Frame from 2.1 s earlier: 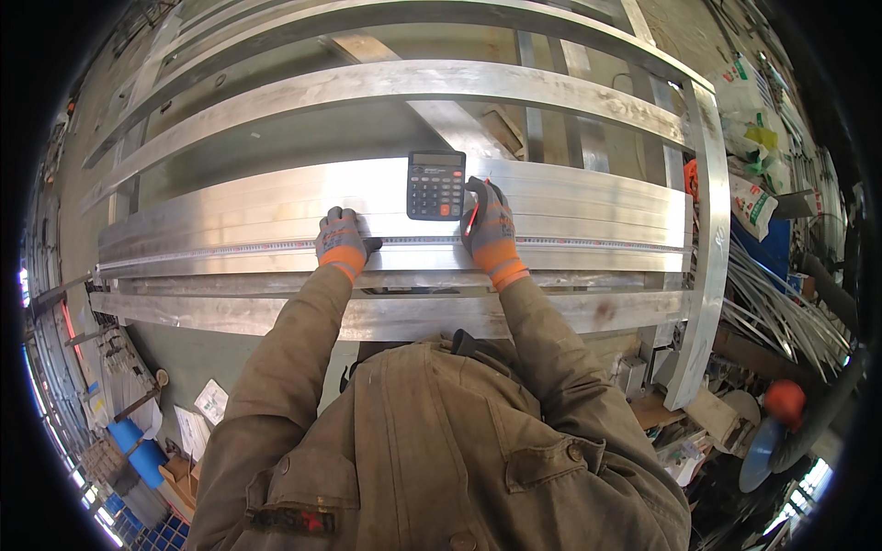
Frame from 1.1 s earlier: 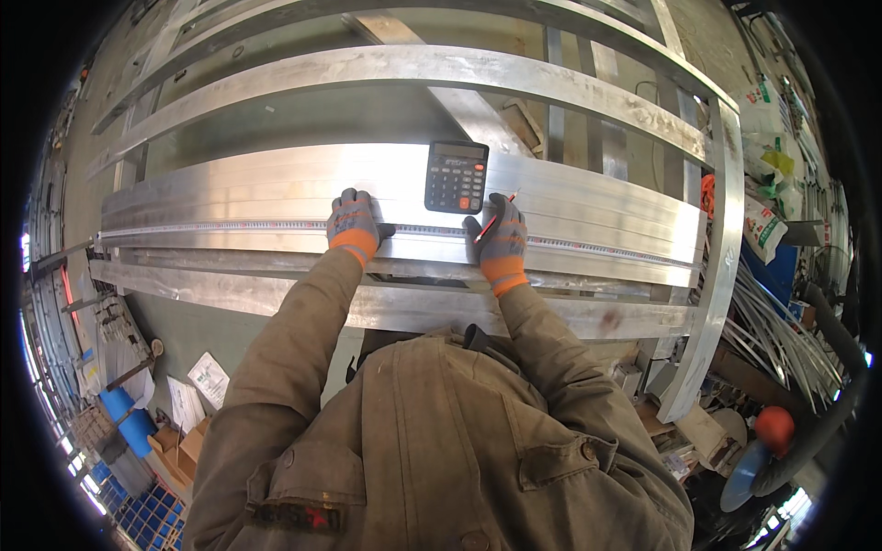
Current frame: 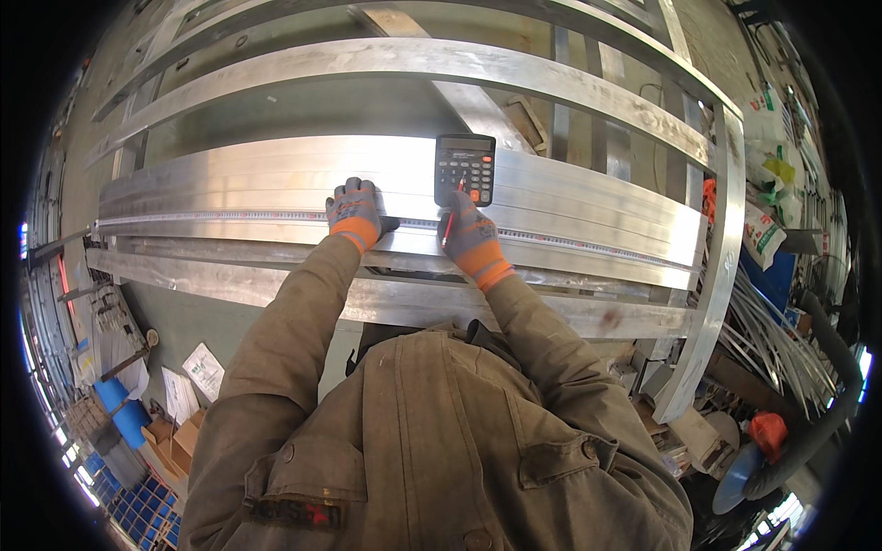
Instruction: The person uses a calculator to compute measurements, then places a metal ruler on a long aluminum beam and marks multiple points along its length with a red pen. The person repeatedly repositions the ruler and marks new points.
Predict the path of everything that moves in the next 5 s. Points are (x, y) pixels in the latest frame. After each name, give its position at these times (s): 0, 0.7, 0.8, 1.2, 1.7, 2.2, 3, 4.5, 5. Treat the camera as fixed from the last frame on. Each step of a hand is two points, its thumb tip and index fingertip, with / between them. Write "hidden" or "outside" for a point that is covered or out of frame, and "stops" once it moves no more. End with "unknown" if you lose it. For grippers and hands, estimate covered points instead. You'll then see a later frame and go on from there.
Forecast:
red pen: (452, 218) (470, 224) (471, 223) (476, 216) (476, 219) (468, 218) (499, 210) (497, 207) (472, 218)
right hand: (445, 218)/(444, 200) (466, 219)/(464, 201) (464, 219)/(463, 202) (470, 213)/(469, 196) (468, 219)/(469, 200) (463, 214)/(460, 195) (491, 205)/(494, 186) (487, 201)/(489, 189) (467, 211)/(465, 195)

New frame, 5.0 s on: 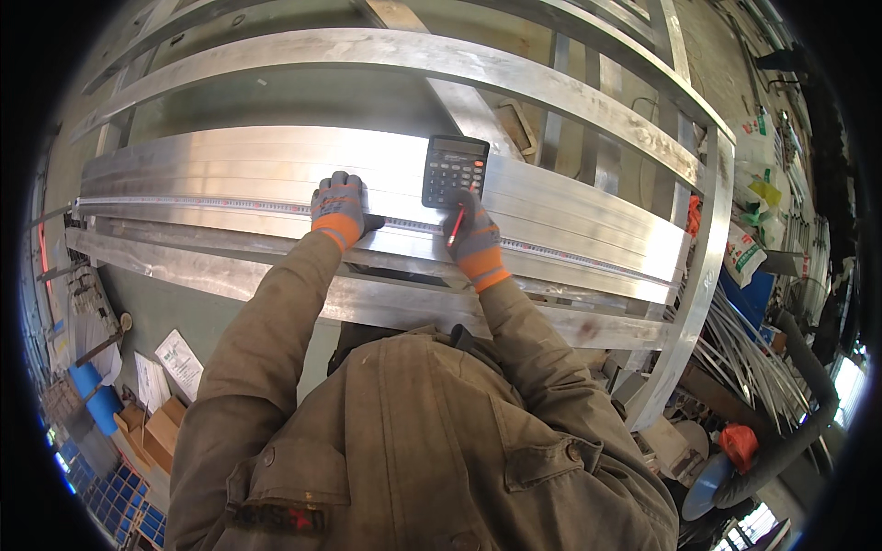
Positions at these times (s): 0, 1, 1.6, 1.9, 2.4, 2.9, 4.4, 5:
red pen: (459, 222) (458, 226) (483, 218) (478, 223) (501, 224) (477, 226) stops
right hand: (454, 214)/(453, 198) (453, 224)/(454, 203) (476, 213)/(477, 195) (477, 220)/(478, 203) (493, 222)/(497, 208) (475, 222)/(472, 206) stops

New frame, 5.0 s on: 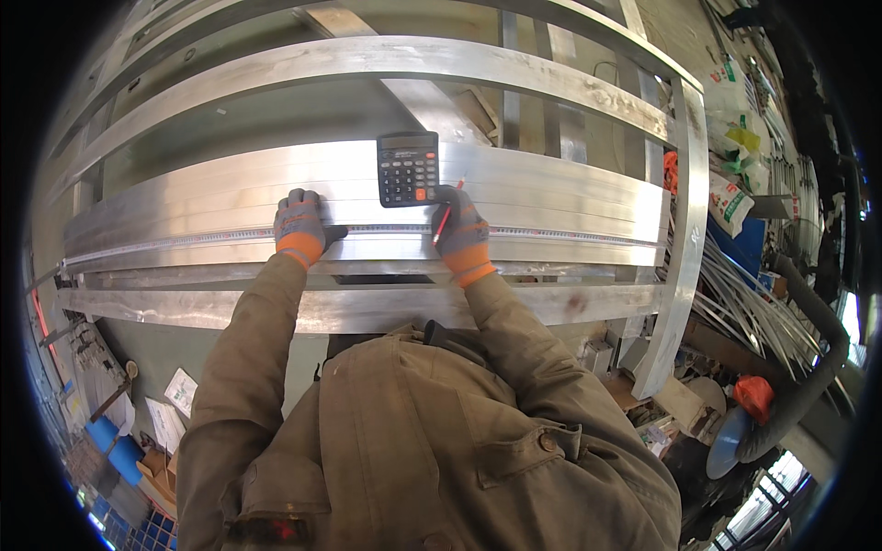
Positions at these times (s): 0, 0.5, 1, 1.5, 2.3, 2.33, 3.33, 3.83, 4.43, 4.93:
red pen: (445, 216) (446, 218) (448, 217) (442, 220) (488, 269) (488, 270) (459, 258) stops
right hand: (438, 210)/(437, 196) (443, 210)/(438, 196) (444, 210)/(438, 196) (443, 214)/(437, 199) (470, 250)/(475, 241) (470, 248)/(475, 240) (437, 244)/(439, 244) stops

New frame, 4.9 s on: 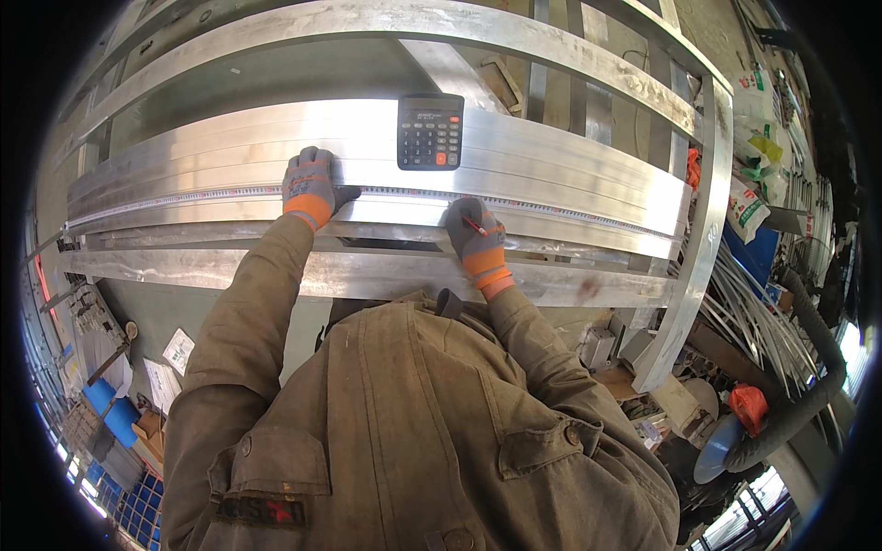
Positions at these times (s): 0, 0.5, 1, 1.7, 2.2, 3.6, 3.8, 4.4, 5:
red pen: (474, 225) (480, 222) (463, 200) (451, 237) (441, 227) (415, 219) (415, 219) (416, 217) (461, 196)
right hand: (453, 210)/(456, 210) (463, 199)/(463, 189) (455, 180)/(455, 161) (431, 220)/(437, 211) (419, 212)/(425, 207) (391, 212)/(394, 206) (391, 211)/(396, 206) (393, 211)/(396, 205) (453, 185)/(450, 163)

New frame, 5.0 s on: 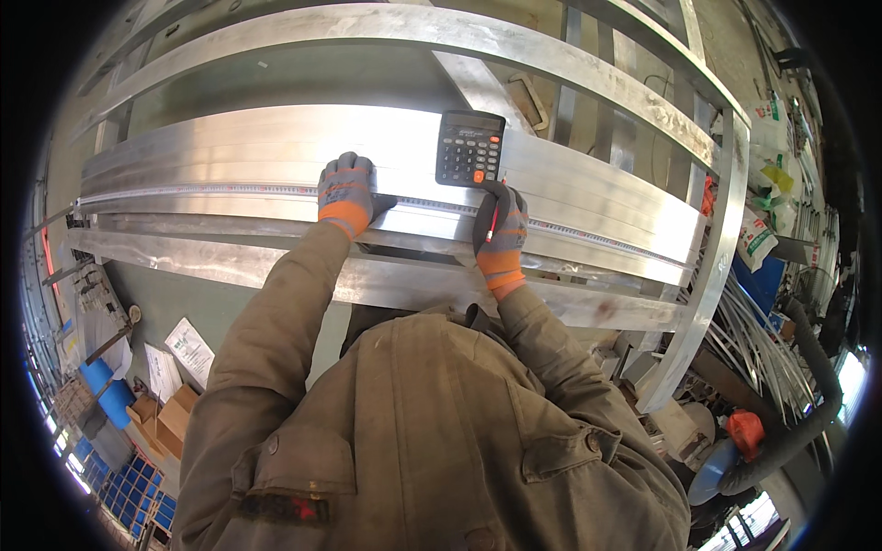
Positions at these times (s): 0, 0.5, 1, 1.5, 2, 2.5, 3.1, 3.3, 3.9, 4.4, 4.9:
black calculator: (470, 149) (470, 149) (470, 149) (372, 136) (288, 133) stops
red pen: (495, 215) (534, 161) (523, 132) (438, 106) (357, 101) (438, 211) (404, 230) (397, 223) stops
left hand: (389, 200)/(365, 170) (387, 203)/(364, 172) (333, 197)/(304, 165) (278, 197)/(251, 163) (251, 193)/(233, 159) (255, 188)/(236, 157) (246, 186)/(233, 168) stops
right hand: (487, 203)/(486, 182) (521, 148)/(526, 136) (505, 121)/(503, 114) (418, 99)/(417, 93) (342, 92)/(339, 88) (416, 190)/(422, 182) (386, 210)/(392, 205) (380, 205)/(384, 204) stops

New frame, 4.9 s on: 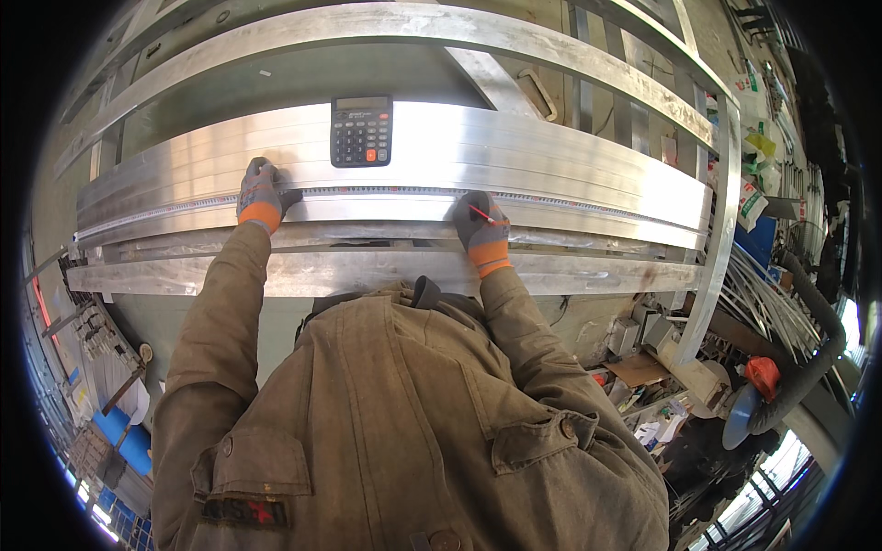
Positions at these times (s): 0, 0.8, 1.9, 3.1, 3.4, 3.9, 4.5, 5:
red pen: (482, 214) (491, 214) (448, 225) (427, 219) stops
right hand: (463, 202)/(464, 205) (465, 200)/(467, 203) (431, 204)/(432, 189) (408, 207)/(413, 205) stops

